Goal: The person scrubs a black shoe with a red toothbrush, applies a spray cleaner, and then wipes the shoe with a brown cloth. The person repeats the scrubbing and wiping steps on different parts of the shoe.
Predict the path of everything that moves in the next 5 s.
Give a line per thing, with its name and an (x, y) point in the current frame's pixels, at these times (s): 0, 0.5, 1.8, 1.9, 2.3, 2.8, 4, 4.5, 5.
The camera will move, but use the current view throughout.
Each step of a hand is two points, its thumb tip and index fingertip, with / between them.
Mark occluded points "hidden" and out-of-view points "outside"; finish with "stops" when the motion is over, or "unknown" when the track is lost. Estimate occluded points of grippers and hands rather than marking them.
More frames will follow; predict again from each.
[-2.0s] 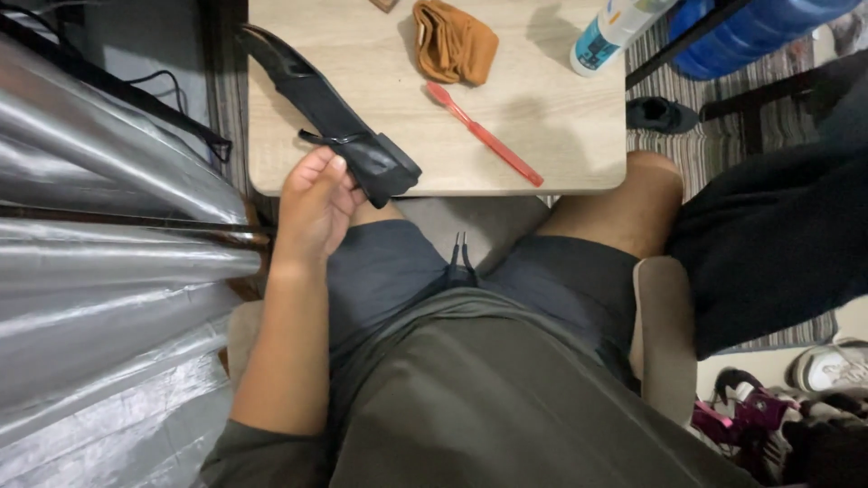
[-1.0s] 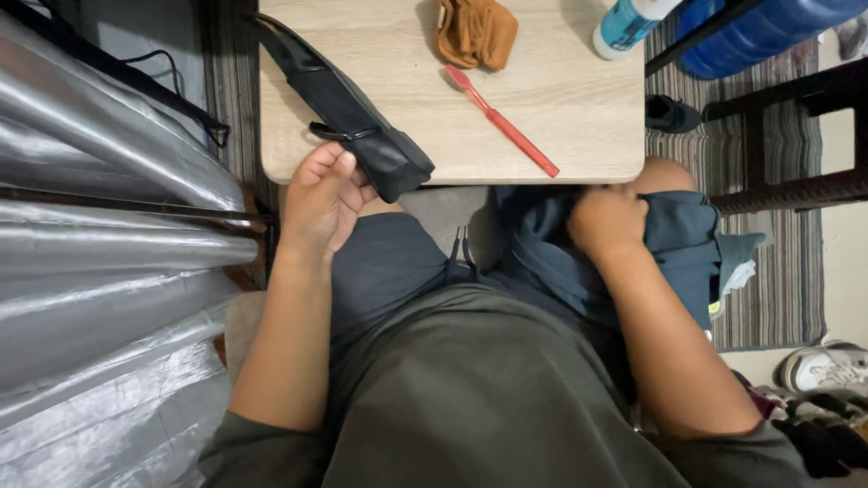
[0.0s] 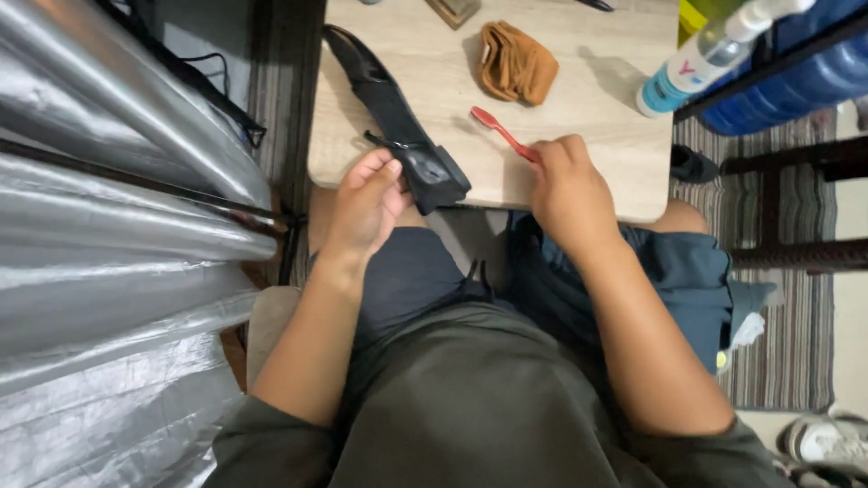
black leather shoe: (395, 119) (361, 128) (391, 75) (393, 64) (399, 73) (383, 60) (404, 68) (401, 53) (407, 48)
red toothbrush: (523, 150) (472, 210) (500, 140) (494, 145) (494, 139) (499, 139) (486, 158) (507, 146) (680, 171)
left hand: (397, 166)/(402, 161) (391, 165)/(397, 167) (427, 133)/(429, 131) (429, 133)/(432, 126) (425, 143)/(432, 139) (431, 122)/(432, 119) (421, 127)/(421, 125) (431, 121)/(433, 124) (294, 147)/(298, 150)
right hand: (536, 167)/(537, 151) (492, 229)/(481, 216) (512, 152)/(504, 142) (506, 161)/(497, 156) (504, 154)/(500, 150) (509, 153)/(504, 148) (498, 171)/(495, 172) (513, 156)/(511, 151) (669, 177)/(684, 180)

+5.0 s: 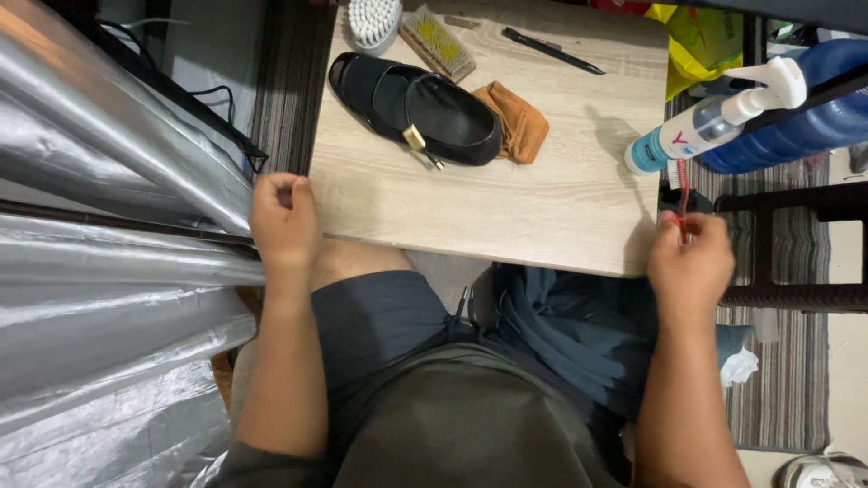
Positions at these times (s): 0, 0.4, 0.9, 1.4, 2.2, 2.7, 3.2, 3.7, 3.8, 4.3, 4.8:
black leather shoe: (415, 110) (415, 110) (415, 110) (415, 110) (371, 170) (385, 166) (404, 155) stops
red toothbrush: (682, 214) (660, 218) (654, 242) (660, 246) (497, 221) (489, 221) (482, 215) (481, 229) (477, 240) (502, 217) (508, 210)
small light wooden table: (491, 129) (488, 130) (480, 158) (469, 136) stops
left hand: (297, 182)/(301, 184) (325, 181)/(319, 191) (314, 213)/(309, 225) (418, 146)/(426, 145) (425, 185)/(381, 168) (429, 185)/(440, 168) (428, 173)/(453, 195) (420, 184)/(451, 219) (426, 182)/(452, 208) (434, 177)/(451, 183) (432, 172)/(454, 193)
right hand: (671, 218)/(686, 222) (649, 220)/(660, 213) (641, 241)/(654, 236) (643, 256)/(651, 250) (504, 224)/(497, 201) (499, 235)/(491, 220) (498, 242)/(487, 221) (494, 258)/(485, 239) (491, 266)/(478, 245) (516, 243)/(506, 223) (523, 234)/(511, 214)

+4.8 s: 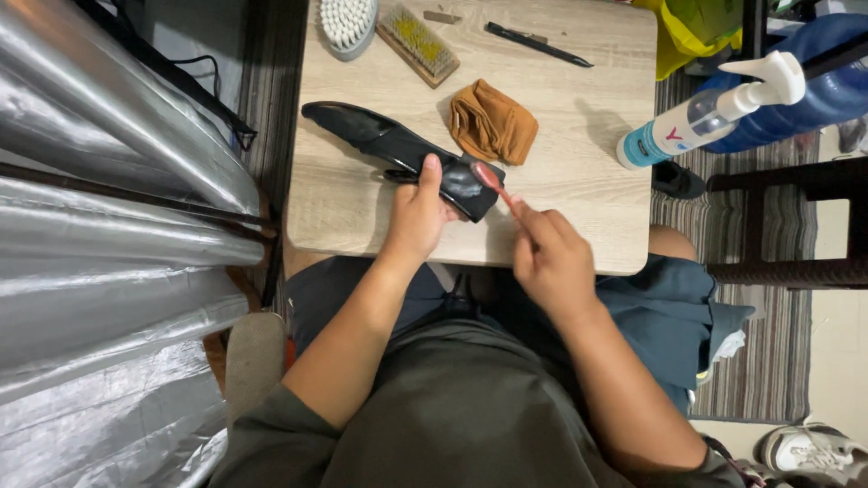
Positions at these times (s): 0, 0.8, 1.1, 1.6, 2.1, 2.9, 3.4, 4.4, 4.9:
red toothbrush: (514, 206) (513, 201) (485, 223) (526, 214) (588, 174) (587, 192) stops
spray bottle with teal label: (693, 126) (693, 126) (693, 126) (693, 126) (693, 126) (721, 176) (522, 338) (648, 171) (691, 120)
left hand: (432, 165)/(454, 185) (429, 154)/(456, 171) (426, 156)/(454, 174) (421, 154)/(456, 169) (421, 154)/(451, 164) (428, 156)/(463, 174) (430, 151)/(463, 174) (429, 153)/(467, 171) (430, 151)/(467, 165)
right hand: (527, 229)/(515, 209) (527, 225)/(515, 202) (496, 247)/(487, 227) (537, 244)/(526, 225) (584, 194)/(583, 179) (756, 161)/(804, 71) (533, 289)/(491, 259) (660, 130)/(687, 91) (708, 104)/(763, 63)

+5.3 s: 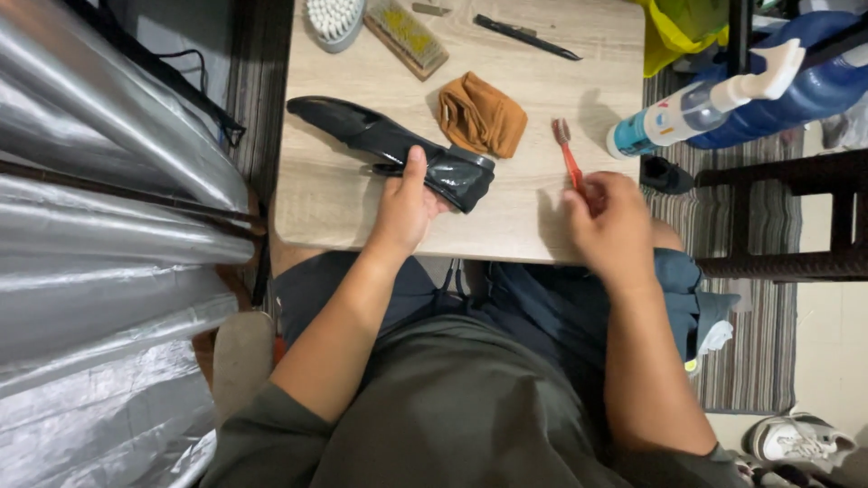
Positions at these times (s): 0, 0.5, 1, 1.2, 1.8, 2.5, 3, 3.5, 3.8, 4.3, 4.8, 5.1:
red toothbrush: (576, 182) (565, 178) (513, 200) (500, 203) (502, 212) (483, 219) (486, 218) (502, 193) (494, 191) (472, 216) (494, 194) (481, 201)
left hand: (415, 149)/(444, 159) (410, 156)/(438, 166) (417, 136)/(451, 163) (414, 134)/(448, 160) (414, 149)/(440, 170) (419, 151)/(446, 173) (420, 138)/(456, 165) (428, 140)/(457, 165) stops
right hand: (569, 195)/(589, 184) (574, 202)/(580, 180) (530, 222)/(510, 197) (522, 221)/(501, 200) (518, 212)/(509, 203) (495, 227)/(480, 212) (510, 223)/(490, 208) (534, 202)/(516, 185) (529, 198)/(512, 183) (508, 226)/(485, 209) (521, 201)/(508, 183) (509, 209)/(496, 193)

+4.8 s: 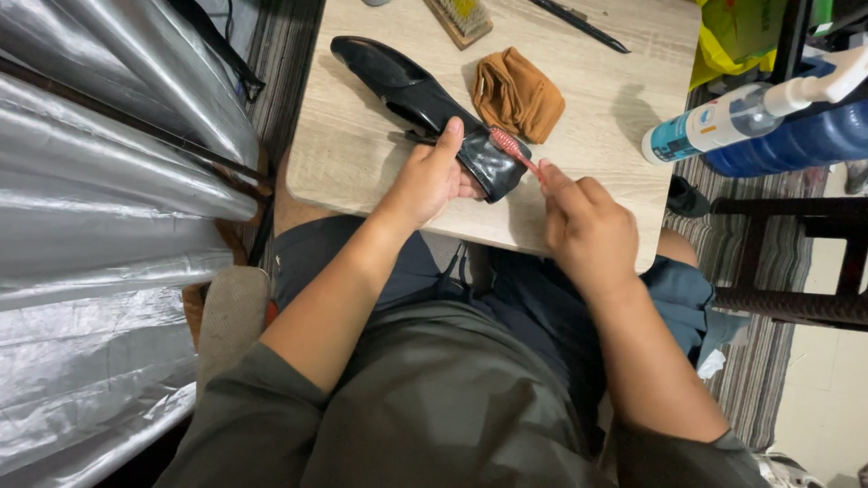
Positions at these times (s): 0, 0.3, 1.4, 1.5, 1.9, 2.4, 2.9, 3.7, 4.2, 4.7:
red toothbrush: (538, 172) (523, 178) (526, 179) (510, 194) (510, 193) (520, 197) (517, 199) (549, 202) (548, 192) (528, 207)
left hand: (461, 117)/(490, 152) (459, 119)/(488, 153) (459, 117)/(491, 150) (458, 119)/(490, 152) (456, 119)/(488, 152) (453, 122)/(484, 153) (450, 122)/(487, 154) (439, 107)/(488, 145) (435, 110)/(467, 151) (436, 103)/(482, 144)
right hand: (554, 191)/(543, 170) (540, 198)/(529, 178) (539, 200)/(532, 183) (525, 214)/(515, 194) (528, 211)/(518, 196) (532, 212)/(528, 197) (528, 213)/(525, 198) (557, 215)/(546, 201) (553, 206)/(544, 190) (537, 218)/(529, 205)

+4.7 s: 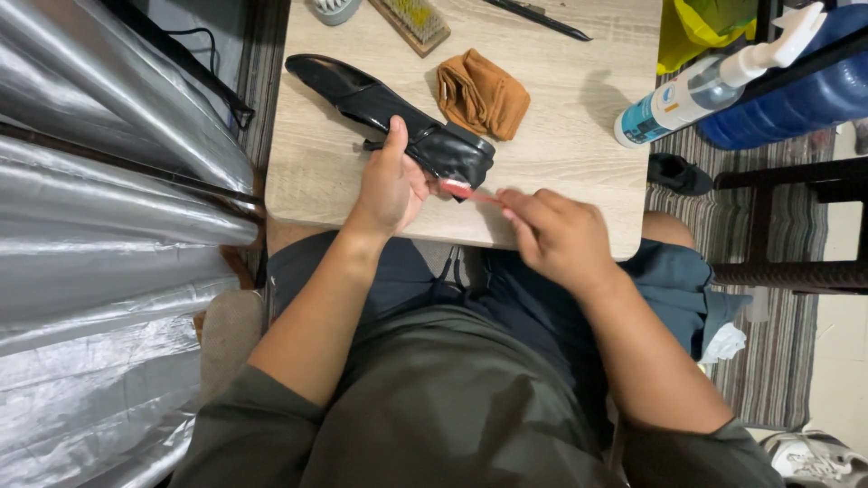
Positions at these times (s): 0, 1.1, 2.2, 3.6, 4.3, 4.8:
black leather shoe: (389, 115) (394, 116) (390, 116) (396, 111) (414, 112) (424, 114)
red toothbrush: (499, 203) (494, 199) (514, 200) (503, 197) (491, 182) (497, 180)
left hand: (397, 111)/(449, 146) (402, 118)/(462, 145) (395, 112)/(467, 139) (402, 104)/(475, 139) (422, 107)/(481, 146) (437, 119)/(485, 151)
right hand: (509, 213)/(500, 201) (504, 214)/(499, 196) (521, 207)/(517, 195) (505, 207)/(506, 197) (496, 194)/(497, 183) (504, 196)/(510, 192)

